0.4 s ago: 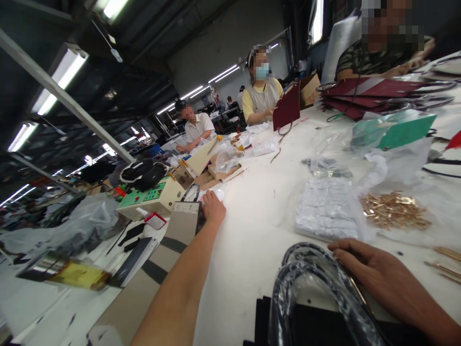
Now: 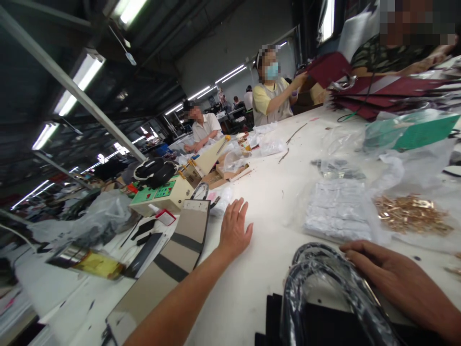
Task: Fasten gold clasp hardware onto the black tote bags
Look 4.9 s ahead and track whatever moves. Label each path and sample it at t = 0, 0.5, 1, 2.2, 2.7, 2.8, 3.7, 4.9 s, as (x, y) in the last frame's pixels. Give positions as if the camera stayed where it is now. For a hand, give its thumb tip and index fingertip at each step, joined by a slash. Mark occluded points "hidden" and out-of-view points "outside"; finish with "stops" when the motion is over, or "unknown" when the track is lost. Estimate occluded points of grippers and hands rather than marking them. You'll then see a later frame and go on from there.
beige-backed tote panel with dark stripes: (175, 258) (169, 255) (162, 259) (183, 259) stops
black tote panel with beige backing: (331, 331) (331, 331) (331, 331) outside outside outside outside outside
left hand: (247, 220)/(244, 202) (199, 231)/(199, 217) (187, 225)/(186, 209) outside outside outside outside unknown

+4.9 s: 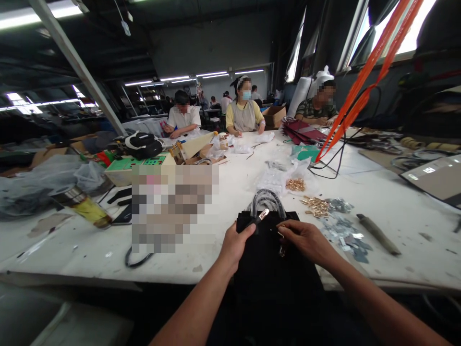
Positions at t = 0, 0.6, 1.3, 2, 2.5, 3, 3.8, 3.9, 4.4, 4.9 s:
black tote panel with beige backing: (274, 264) (273, 269) (277, 267) (278, 269) (279, 271) (278, 268) (278, 268) (277, 269) (264, 239) (268, 249)
left hand: (256, 226)/(253, 224) (260, 238)/(261, 232) (256, 230)/(256, 230) (256, 232)/(261, 228) (257, 232)/(261, 229) (256, 233)/(261, 232) (257, 235)/(260, 232) (257, 236)/(261, 231) (253, 238)/(260, 232) (258, 243)/(259, 235)
right hand: (279, 228)/(277, 232) (275, 224)/(277, 230) (278, 226)/(280, 233) (276, 229)/(275, 232) (279, 236)/(275, 232) (276, 238)/(273, 237) (278, 243)/(275, 241) (277, 243)/(275, 243) unknown

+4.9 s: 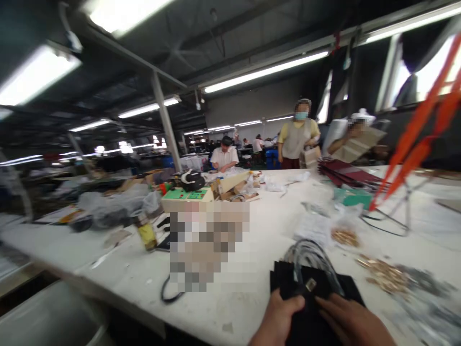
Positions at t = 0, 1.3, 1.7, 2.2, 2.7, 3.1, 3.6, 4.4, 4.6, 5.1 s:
black tote panel with beige backing: (316, 317) outside outside outside outside outside (326, 329) (333, 342) stops
gold clasp piece: hidden hidden (320, 283) (301, 292) (300, 296) (296, 290) (287, 282) stops
left hand: (306, 302)/(304, 291) (283, 284)/(291, 291) (279, 285)/(283, 291) (280, 287)/(287, 295) (291, 294)/(299, 291) (288, 286)/(289, 284) (277, 273)/(267, 261) (332, 294)/(328, 293) (342, 292)/(338, 290) (332, 281)/(332, 275)
right hand: (324, 315)/(313, 301) (370, 279)/(374, 279) (321, 289)/(326, 286) (301, 298)/(304, 292) (301, 299)/(299, 294) (302, 296)/(296, 292) (381, 275)/(389, 278) (368, 288)/(365, 283) (341, 321)/(335, 316) (349, 282)/(341, 272)

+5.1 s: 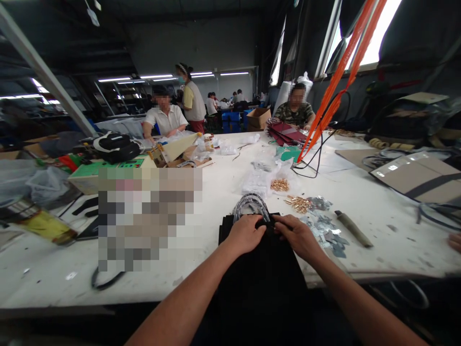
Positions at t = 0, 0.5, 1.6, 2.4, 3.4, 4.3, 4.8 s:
black tote panel with beige backing: (261, 271) (260, 274) (260, 279) (262, 283) (263, 294) (263, 308) (264, 314)
gold clasp piece: (274, 223) (279, 229) (283, 233) (278, 238) (281, 249) (283, 260) (285, 265)
left hand: (264, 226)/(265, 221) (270, 227)/(263, 226) (272, 238)/(269, 237) (272, 238)/(269, 240) (276, 252)/(272, 253) (278, 272)/(282, 264) (282, 277)/(284, 267)
right hand: (276, 223)/(272, 217) (281, 233)/(279, 228) (284, 238)/(283, 235) (283, 243)/(281, 244) (284, 251)/(293, 262) (284, 263)/(299, 274) (284, 272)/(297, 288)

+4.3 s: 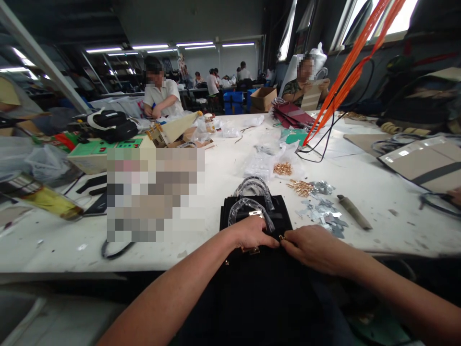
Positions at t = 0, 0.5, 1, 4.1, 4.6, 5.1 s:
black tote panel with beige backing: (261, 279) (261, 284) (255, 276) (145, 189) stops
black tote panel with straps: hidden hidden hidden (230, 220) (240, 219) (253, 241)
left hand: (277, 248)/(280, 241) (280, 252)/(282, 244) (271, 241)/(272, 235) unknown
right hand: (282, 240)/(296, 251) (282, 249)/(293, 263) (279, 236)/(295, 247) unknown

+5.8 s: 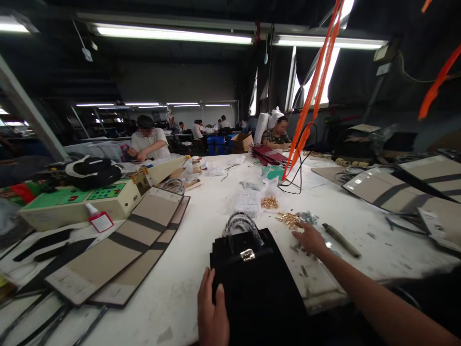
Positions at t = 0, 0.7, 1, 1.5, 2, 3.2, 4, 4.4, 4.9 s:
black tote panel with straps: (258, 293) (258, 297) (258, 299) (260, 309) (258, 314) (256, 318) (259, 318) (257, 307) (257, 295)
gold clasp piece: hidden (296, 217) (258, 260) (248, 262) (236, 264) (228, 267) (227, 271) stops
right hand: (295, 231)/(296, 224) (297, 217)/(293, 223) (261, 258)/(256, 257) (245, 272)/(246, 268) (235, 270)/(238, 271) (228, 271)/(231, 277) (231, 273)/(234, 278) (240, 270)/(239, 263) (297, 224)/(297, 219)

